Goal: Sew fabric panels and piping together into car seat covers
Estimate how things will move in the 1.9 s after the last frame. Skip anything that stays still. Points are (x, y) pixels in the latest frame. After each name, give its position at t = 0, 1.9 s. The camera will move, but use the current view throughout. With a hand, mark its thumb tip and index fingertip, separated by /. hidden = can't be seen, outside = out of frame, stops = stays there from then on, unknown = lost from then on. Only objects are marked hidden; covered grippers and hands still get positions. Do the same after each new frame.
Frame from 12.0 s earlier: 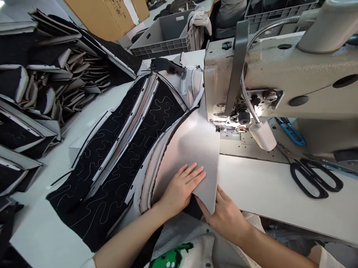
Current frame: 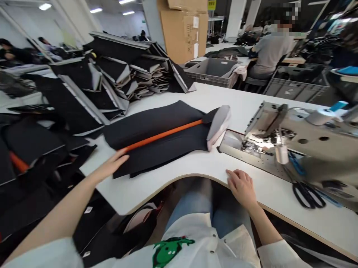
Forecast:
black seat cover panel with orange stripe and quilted backing: (165, 138) (159, 153)
left hand: (131, 152)/(130, 147) (122, 195)/(126, 194)
right hand: (230, 178)/(227, 171) (204, 190)/(196, 190)

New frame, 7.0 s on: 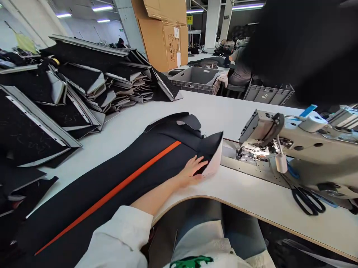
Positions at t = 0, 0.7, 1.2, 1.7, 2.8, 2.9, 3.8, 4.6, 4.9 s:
black seat cover panel with orange stripe and quilted backing: (131, 182) (148, 192) (163, 174) (183, 174) (188, 177) (190, 176) (200, 177) (202, 182) (201, 182)
black and gray side panel with white fabric flap: hidden (166, 149) (174, 143) (178, 140) (184, 149) (183, 147) (190, 149) stops
left hand: (201, 175)/(206, 161) (149, 137)/(136, 133) (186, 147)/(184, 139) (219, 156)/(227, 154) (228, 165)/(232, 159) (225, 170)/(232, 158) (238, 165)/(239, 157) (237, 166)/(240, 159) (237, 168)/(239, 163)

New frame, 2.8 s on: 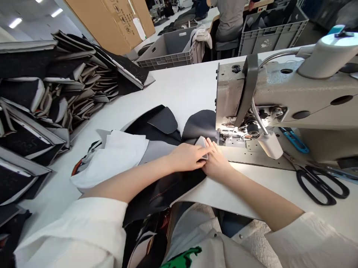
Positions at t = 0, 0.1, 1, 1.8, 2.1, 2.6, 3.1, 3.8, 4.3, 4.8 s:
black seat cover panel with orange stripe and quilted backing: (151, 190) (156, 185) (166, 186) (169, 191) (168, 192) (174, 189) (170, 208) (168, 193) (174, 206) (174, 208)
black and gray side panel with white fabric flap: (140, 155) (140, 152) (150, 152) (152, 153) (152, 154) (155, 152) (159, 162) (164, 147) (171, 155) (170, 155)
left hand: (203, 160)/(209, 150) (203, 165)/(213, 146) (219, 155)/(223, 142) (219, 156)/(224, 144) (219, 158)/(222, 150) (222, 149)/(222, 141) (213, 163)/(217, 153) (197, 145)/(210, 135) (214, 169)/(219, 161) (219, 163)/(221, 161)
right hand: (201, 160)/(199, 147) (206, 166)/(203, 152) (218, 176)/(210, 170) (217, 180)/(209, 177) (215, 183)/(209, 179) (222, 173)/(214, 170) (213, 192)/(206, 183) (222, 172)/(213, 168) (220, 184)/(214, 175) (219, 186)/(213, 173)

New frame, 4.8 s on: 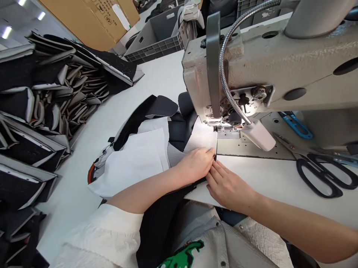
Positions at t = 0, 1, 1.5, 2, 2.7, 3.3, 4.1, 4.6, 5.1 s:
black seat cover panel with orange stripe and quilted backing: (162, 208) (156, 201) (152, 214) (158, 227) (144, 192) (152, 179) (160, 201) (167, 153) (164, 148)
black and gray side panel with white fabric flap: (157, 155) (157, 155) (154, 165) (150, 176) (146, 152) (138, 130) (151, 175) (155, 189) (161, 189)
left hand: (210, 159)/(213, 156) (185, 126)/(178, 136) (192, 138)/(183, 135) (178, 125)/(177, 128) (171, 150)/(180, 139) (182, 138)/(183, 132) (208, 165)/(217, 140) (201, 162)/(209, 144) (207, 162)/(216, 142)
right hand: (210, 183)/(205, 170) (213, 162)/(208, 149) (215, 163)/(207, 154) (206, 159)/(203, 150) (190, 150)/(192, 147) (197, 158)/(193, 147) (202, 174)/(197, 170) (203, 174)/(200, 166) (205, 174)/(202, 170)

